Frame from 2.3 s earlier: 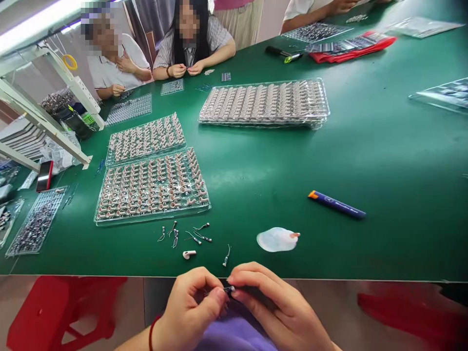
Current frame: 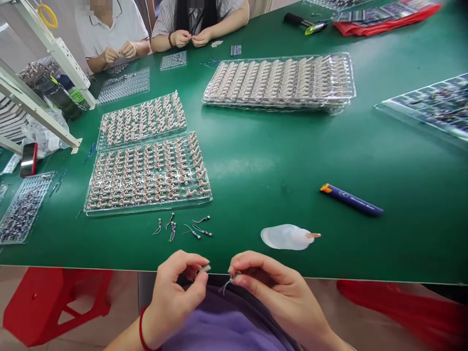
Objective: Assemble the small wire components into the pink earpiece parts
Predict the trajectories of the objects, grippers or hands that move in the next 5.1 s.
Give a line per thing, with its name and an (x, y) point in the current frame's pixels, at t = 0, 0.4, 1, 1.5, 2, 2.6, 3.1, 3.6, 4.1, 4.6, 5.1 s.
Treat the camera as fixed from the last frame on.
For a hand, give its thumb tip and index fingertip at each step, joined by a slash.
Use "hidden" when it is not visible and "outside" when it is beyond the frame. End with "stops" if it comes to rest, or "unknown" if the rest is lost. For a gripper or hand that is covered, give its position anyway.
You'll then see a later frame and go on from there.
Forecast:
pink earpiece shell: (203, 269) (218, 285) (223, 283) (222, 277) (217, 280) (215, 276) (213, 268) (209, 267) (215, 278) stops
small wire component: (229, 281) (229, 281) (233, 282) (234, 284) (235, 282) (238, 284) (229, 278) (236, 269) (236, 272) (236, 274) (239, 276)
left hand: (202, 274)/(207, 269) (228, 292)/(225, 286) (228, 291)/(230, 282) (224, 284)/(227, 283) (225, 291)/(215, 264) (212, 275)/(208, 271) (219, 283)/(227, 275) (206, 275)/(206, 265) (216, 275)/(214, 271) (219, 279)/(215, 277) (219, 281)/(216, 278)
right hand: (233, 278)/(235, 273) (235, 285)/(236, 283) (239, 282)/(239, 285) (236, 289)/(238, 283) (239, 283)/(240, 287) (247, 285)/(246, 286) (233, 277)/(235, 283) (246, 271)/(247, 276) (247, 272)/(250, 280) (245, 274)/(251, 283) (249, 275)/(256, 286)

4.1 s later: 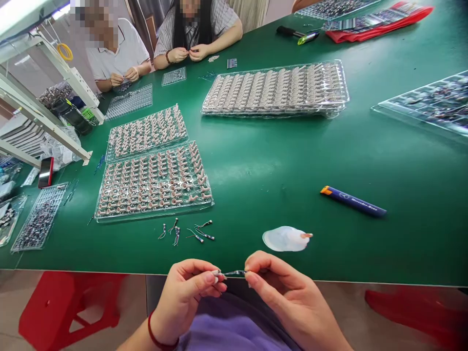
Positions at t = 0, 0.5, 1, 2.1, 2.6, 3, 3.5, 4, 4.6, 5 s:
pink earpiece shell: (216, 277) (217, 278) (217, 278) (224, 283) (226, 290) (224, 290) (224, 291) (224, 293) stops
small wire component: (235, 272) (236, 274) (238, 276) (235, 280) (234, 284) (233, 284) (235, 282) (234, 286) stops
left hand: (217, 275)/(216, 272) (220, 279)/(218, 278) (220, 281)/(218, 279) (228, 282)/(226, 283) (231, 282)/(227, 287) (230, 282)/(228, 288) (229, 281)/(228, 287) (233, 283)/(226, 288) stops
right hand: (246, 272)/(251, 281) (245, 275)/(252, 284) (248, 275)/(257, 287) (244, 278)/(250, 292) (242, 277)/(254, 291) (241, 277)/(253, 292) (240, 275)/(248, 288) (242, 281)/(254, 296) (241, 280)/(255, 296) (234, 283)/(242, 298)

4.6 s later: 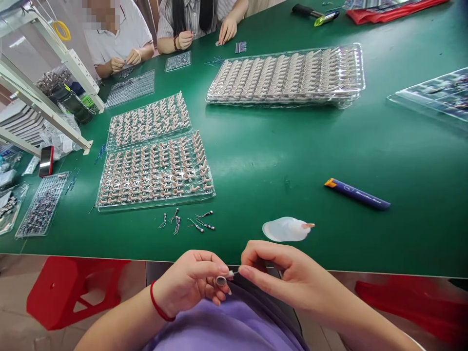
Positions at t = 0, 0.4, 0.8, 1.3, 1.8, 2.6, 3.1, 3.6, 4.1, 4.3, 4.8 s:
translucent glue bottle: (287, 229) (287, 229) (287, 229) (287, 229) (287, 229) (287, 229) (287, 229) (287, 229) (281, 227) (259, 240) (254, 260)
pink earpiece shell: (222, 280) (224, 280) (231, 280) (232, 283) (233, 285) (233, 284) (232, 282) (227, 277) (198, 237) (197, 236) (201, 237)
small wire component: (232, 273) (232, 273) (237, 279) (236, 282) (238, 284) hidden hidden hidden hidden hidden hidden
left hand: (231, 270)/(225, 276) (233, 269)/(227, 275) (238, 284)/(235, 285) (237, 287)/(236, 285) (240, 292)/(234, 289) (237, 292)/(237, 287) (237, 289)/(237, 284) (225, 280)/(231, 274) (188, 240)/(199, 238) (190, 240)/(199, 238) (196, 245)/(201, 240)
right hand: (239, 266)/(252, 281) (232, 269)/(240, 283) (242, 278)/(236, 287) (241, 281)/(238, 289) (241, 280)/(236, 287) (241, 282)/(232, 285) (241, 280)/(233, 280) (265, 272)/(271, 269) (268, 233)/(273, 212) (251, 246)/(251, 222) (245, 263)/(245, 247)

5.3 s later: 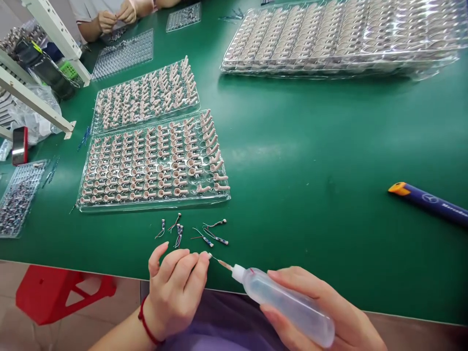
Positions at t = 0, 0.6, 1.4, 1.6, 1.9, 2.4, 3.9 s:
translucent glue bottle: (285, 304) (285, 303) (305, 296) (294, 254) (289, 250) stops
pink earpiece shell: (208, 255) (208, 255) (208, 255) (209, 290) (210, 306) (215, 306) (215, 307)
left hand: (202, 262)/(209, 259) (202, 260)/(209, 258) (201, 259)/(208, 258) (202, 291)/(212, 286) (215, 307)/(214, 316) (221, 301)/(220, 314) (222, 315)/(221, 315)
right hand: (268, 301)/(269, 279) (267, 299)/(269, 281) (282, 293)/(283, 269) (283, 268)/(288, 240) (292, 275)/(326, 257) (234, 304)/(221, 306) (235, 314)/(225, 313)

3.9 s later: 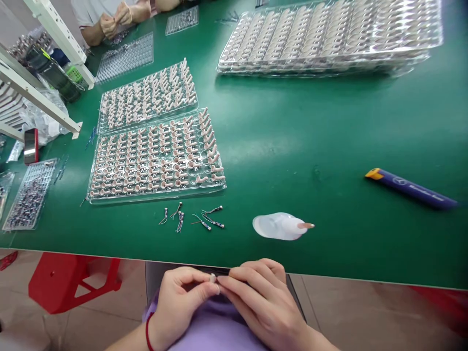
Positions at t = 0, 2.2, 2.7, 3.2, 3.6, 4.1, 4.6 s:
pink earpiece shell: (213, 279) (191, 168) hidden hidden hidden hidden hidden
pink earpiece shell: hidden hidden (170, 168) (153, 242) (156, 250) (157, 231) (159, 235)
small wire component: hidden hidden hidden (177, 211) (178, 213) (192, 243) (192, 243)
left hand: (219, 285)/(219, 286) (189, 165)/(186, 172) (172, 167)/(172, 174) (152, 248)/(155, 245) (158, 251)/(159, 250) (163, 228)/(165, 226) (167, 234)/(171, 233)

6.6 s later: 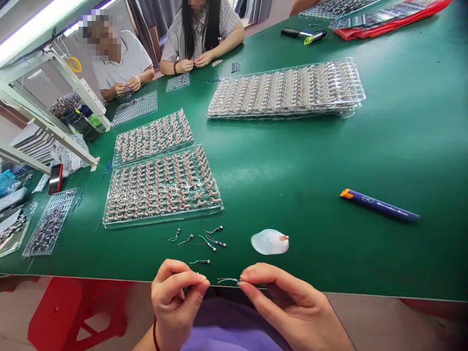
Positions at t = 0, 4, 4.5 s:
right hand: (241, 286)/(243, 286) (245, 276)/(241, 263) (242, 274)/(236, 259)

